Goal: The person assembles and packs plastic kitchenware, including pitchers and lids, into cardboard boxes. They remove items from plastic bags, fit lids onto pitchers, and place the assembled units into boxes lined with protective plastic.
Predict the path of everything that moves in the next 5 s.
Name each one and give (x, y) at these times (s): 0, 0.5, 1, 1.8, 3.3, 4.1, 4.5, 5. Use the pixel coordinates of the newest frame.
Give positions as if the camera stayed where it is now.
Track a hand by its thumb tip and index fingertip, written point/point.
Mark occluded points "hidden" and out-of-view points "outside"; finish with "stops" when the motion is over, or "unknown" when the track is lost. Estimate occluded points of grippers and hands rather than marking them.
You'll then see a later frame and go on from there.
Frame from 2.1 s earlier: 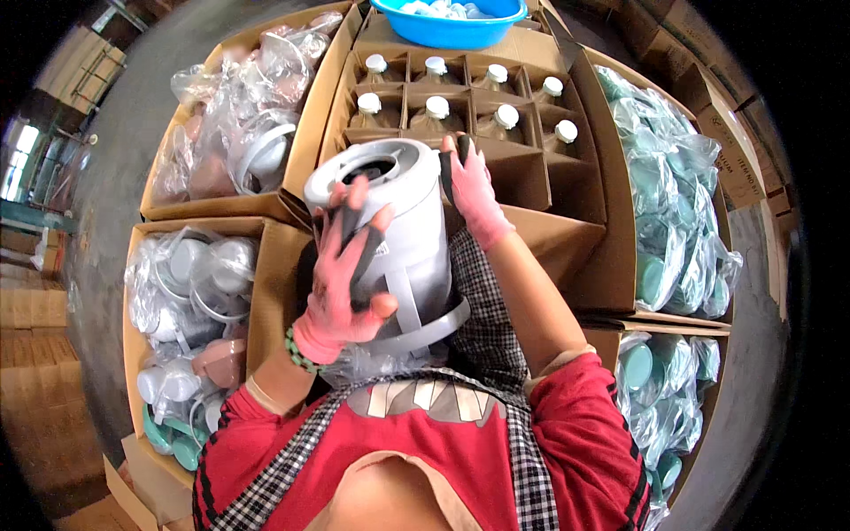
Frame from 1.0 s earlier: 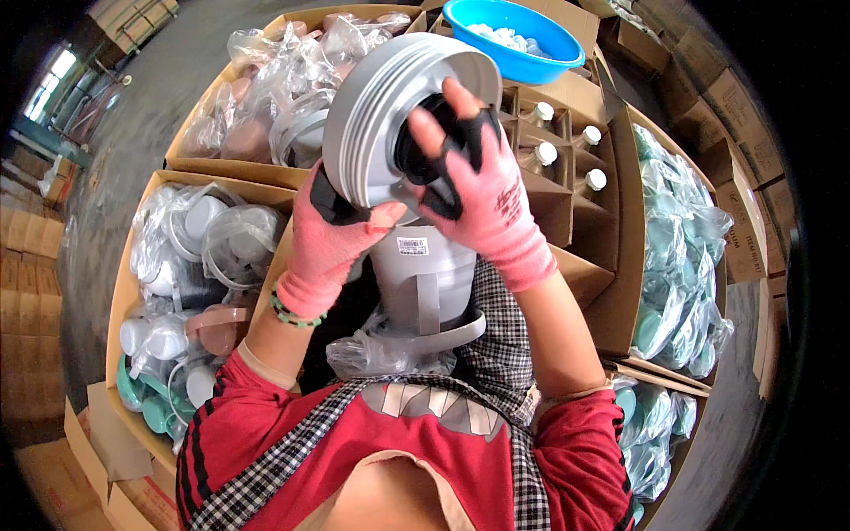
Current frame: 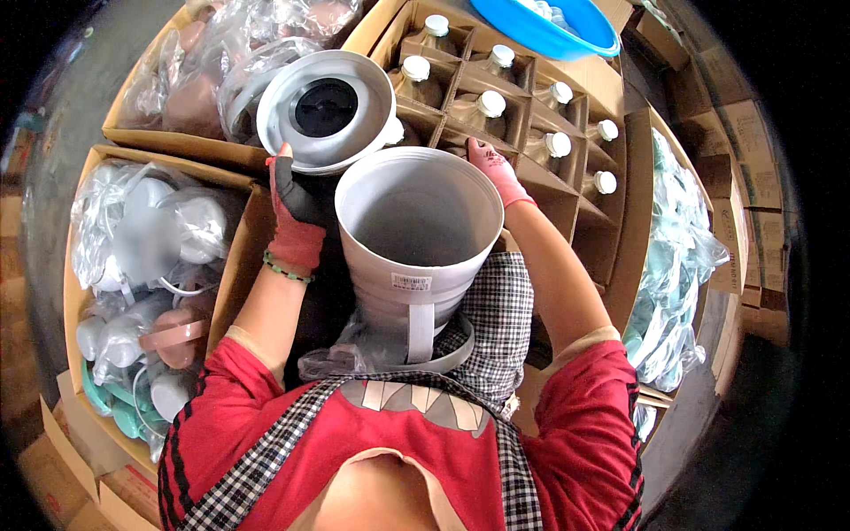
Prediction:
grey screw-on base cap: (327, 110) (306, 108) (140, 169) (132, 203) (256, 246) (432, 168) stops
silver glass vacuum liner: (513, 156) (538, 133) (572, 78) (323, 40) (410, 188) hidden hidden hidden
left hand: (284, 144)/(314, 126) (270, 160)/(292, 131) (253, 92)/(343, 60) (191, 60)/(205, 41) (314, 199)/(332, 193) (382, 210)/(363, 125) (372, 220)/(378, 138) (381, 221)/(371, 145)
right hand: (466, 164)/(471, 151) (603, 129)/(613, 116) (715, 225)/(699, 194) (535, 148)/(520, 122) (455, 239)/(435, 177) (519, 135)/(476, 127) (510, 159)/(480, 137) (500, 165)/(477, 148)

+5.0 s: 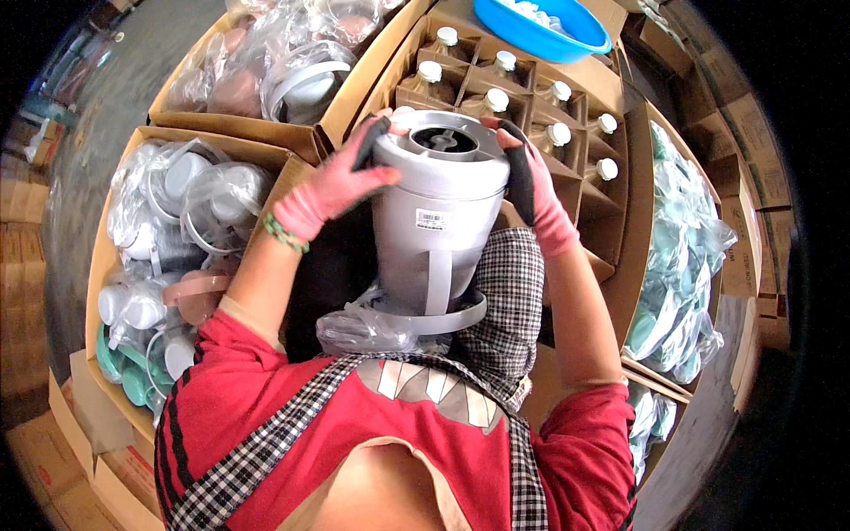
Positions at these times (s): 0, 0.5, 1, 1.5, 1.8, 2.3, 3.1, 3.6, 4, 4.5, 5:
grey thermos jug body: (436, 232) (441, 225) (434, 222) (421, 224) (427, 228) (413, 238) (389, 240) (402, 220) (445, 229) (512, 256) (413, 293)
grey screw-on base cap: (442, 146) (451, 145) (454, 145) (438, 146) (447, 148) (434, 170) (447, 195) (444, 173) (458, 163) (597, 196) (448, 186)
clear plastic bag: (369, 332) (369, 332) (369, 332) (369, 332) (369, 332) (369, 332) (369, 332) (369, 332) (369, 332) (159, 181) (229, 198)
left hand: (398, 177)/(392, 121) (401, 125)/(414, 122) (411, 120)/(408, 117) (391, 117)/(400, 116) (414, 136)/(416, 120) (389, 128)/(417, 117) (401, 151)/(429, 129) (372, 138)/(402, 128) (391, 253)/(386, 198) (50, 242)/(50, 224) (308, 290)/(283, 235)
right hand: (500, 139)/(481, 129) (522, 127)/(493, 127) (548, 135)/(518, 122) (513, 141)/(489, 131) (513, 144)/(494, 137) (500, 176)/(488, 153) (475, 191)/(466, 185) (465, 199)/(473, 187) (439, 299)/(448, 287) (498, 297)/(501, 298) (456, 327)/(476, 260)

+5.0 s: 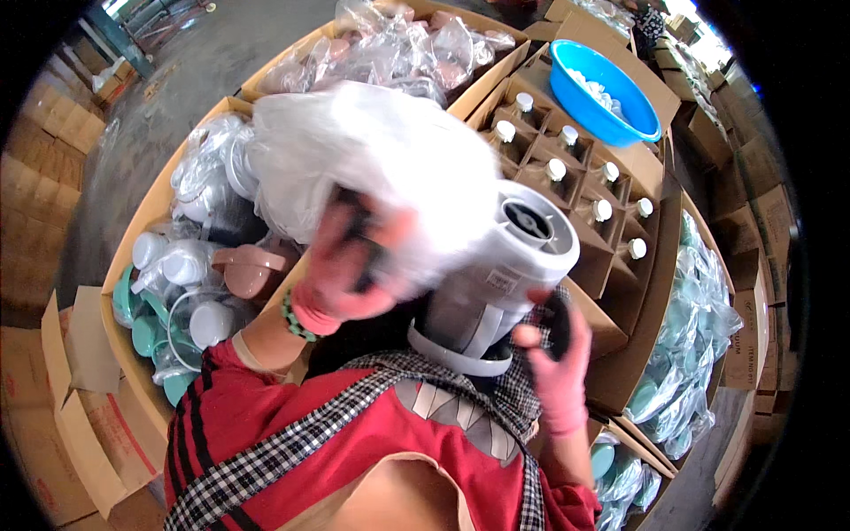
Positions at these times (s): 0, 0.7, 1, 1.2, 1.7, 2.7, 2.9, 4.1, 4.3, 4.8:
grey thermos jug body: (491, 285) (491, 285) (491, 285) (491, 285) (491, 285) (491, 285) (491, 285) (491, 285) (491, 285) (519, 278)
grey screw-on base cap: (529, 223) (529, 223) (529, 223) (529, 223) (529, 223) (529, 223) (529, 223) (529, 223) (529, 223) (554, 230)
clear plastic bag: (372, 173) (485, 162) (419, 167) (447, 142) (532, 100) (451, 154) (463, 189) (518, 123) (504, 174) (497, 220)
left hand: (400, 275)/(401, 220) (321, 181)/(346, 180) (306, 106)/(360, 104) (263, 117)/(344, 78) (400, 148)/(405, 136) (313, 87)/(323, 83) (343, 141)/(358, 94) (476, 126)/(471, 113) (446, 197)/(449, 196) (401, 347)/(414, 335)
right hand: (505, 343)/(529, 293) (647, 186)/(660, 160) (549, 206)/(564, 163) (529, 191)/(536, 168) (638, 171)/(648, 150) (520, 233)/(545, 189) (553, 200)/(556, 174) (582, 208)/(586, 191) (573, 261)/(567, 250) (499, 329)/(487, 316)

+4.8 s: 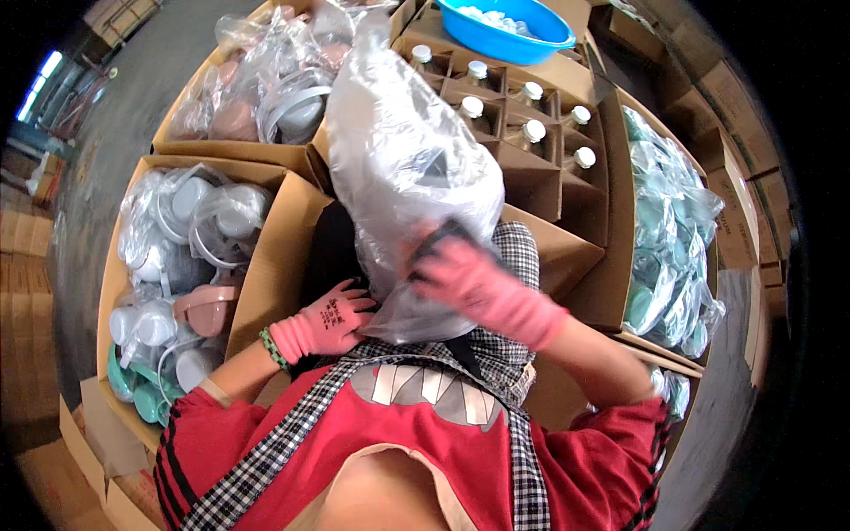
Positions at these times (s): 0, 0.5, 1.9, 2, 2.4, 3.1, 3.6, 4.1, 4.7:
grey thermos jug body: (432, 232) (462, 248) (481, 265) (479, 263) (480, 264) (479, 93) (214, 54) (251, 99) (242, 116)
clear plastic bag: (412, 179) (554, 186) (469, 274) (469, 273) (469, 273) (476, 123) (224, 71) (265, 104) hidden
pink thermos jug body: hidden hidden (247, 129) (247, 129) (256, 119) (151, 154) (186, 233) (201, 275) (158, 213)
pink cup lid: hidden hidden hidden hidden (257, 98) (71, 212) (78, 319) (72, 334) (65, 265)
clear plastic bag: hidden hidden (243, 96) (247, 94) (253, 100) (107, 187) (140, 275) (163, 311) (107, 244)
left hand: (363, 336)/(373, 320) (322, 274)/(330, 265) (264, 92)/(249, 86) (269, 107)/(254, 96) (235, 95)/(239, 99) (33, 285)/(29, 268) (68, 421)/(62, 409) (85, 436)/(81, 426) (46, 374)/(43, 362)
right hand: (448, 287)/(432, 279) (539, 193)/(544, 166) (520, 290)/(524, 281) (520, 290)/(523, 281) (518, 297)/(521, 289) (578, 143)/(577, 121) (266, 34)/(266, 25) (291, 83)/(290, 78) (224, 170)/(225, 119)

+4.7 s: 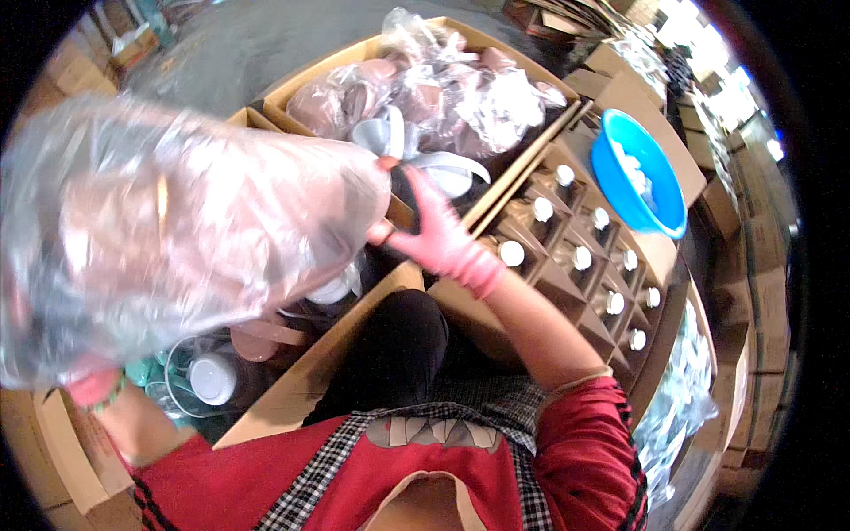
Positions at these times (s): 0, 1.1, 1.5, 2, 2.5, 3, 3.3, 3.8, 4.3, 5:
pink thermos jug body: (259, 219) (511, 375) (524, 366) (558, 396) (546, 407) (553, 415) (629, 468) (598, 476) (592, 519) (587, 520)
pink cup lid: (113, 232) (567, 241) (591, 264) (652, 286) (643, 324) hidden hidden hidden hidden hidden
clear plastic bag: (179, 226) (529, 287) (528, 332) (531, 418) (502, 465) (482, 465) (570, 506) outside outside hidden
left hand: (39, 319)/(39, 301) (409, 402)/(405, 300) (425, 453)/(441, 390) (455, 389)/(485, 349) (424, 448)/(458, 392) (421, 432)/(456, 391) (499, 312)/(503, 302) (521, 321)/(517, 316) (493, 326)/(494, 323) (497, 325)/(497, 323)
right hand: (371, 229)/(391, 161) (528, 419)/(547, 397) (612, 432)/(620, 379) (561, 463)/(567, 432) (551, 479)/(597, 449) (546, 468)/(556, 460) (634, 529)/(642, 525) (624, 525)/(635, 530) (609, 526)/outside (607, 522)/(616, 530)

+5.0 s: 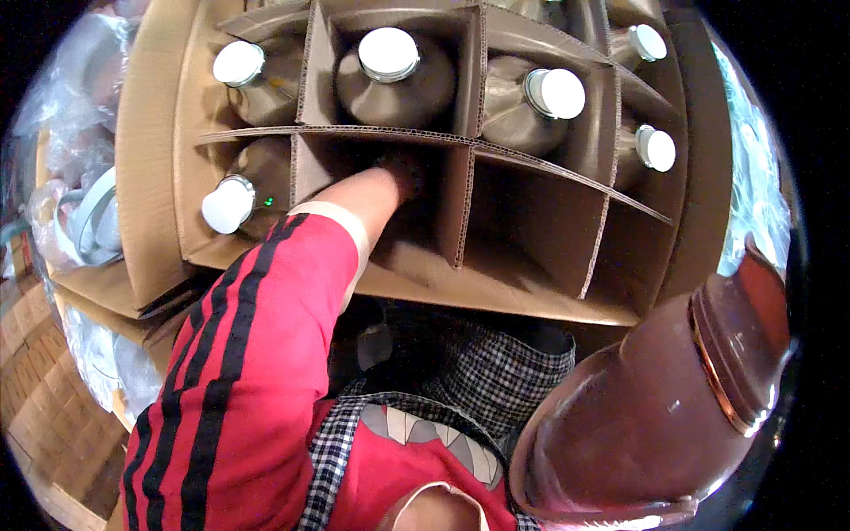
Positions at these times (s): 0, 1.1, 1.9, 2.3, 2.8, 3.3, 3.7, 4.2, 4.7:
pink thermos jug body: (644, 418) (430, 468) (476, 470) (480, 448) outside (255, 509) (300, 410) (285, 379) outside
pink cup lid: hidden (263, 402) (308, 510) (323, 346) (430, 471) hidden hidden hidden (377, 415)
clear plastic bag: hidden (506, 511) (543, 509) (565, 486) hidden (208, 509) (196, 457) (115, 315) (212, 311)
left hand: (418, 180)/(420, 172) (203, 503)/(215, 444) outside outside (358, 461)/(369, 448) (131, 480)/(103, 465) (45, 481)/(31, 454) (37, 457)/(26, 437) (382, 413)/(384, 394)
right hand: (656, 448)/(674, 448) (522, 513)/(566, 513) (549, 512)/(588, 506) (564, 486)/(621, 483) outside (320, 509)/(295, 515) (377, 467)/(397, 442) (378, 451)/(391, 429) outside

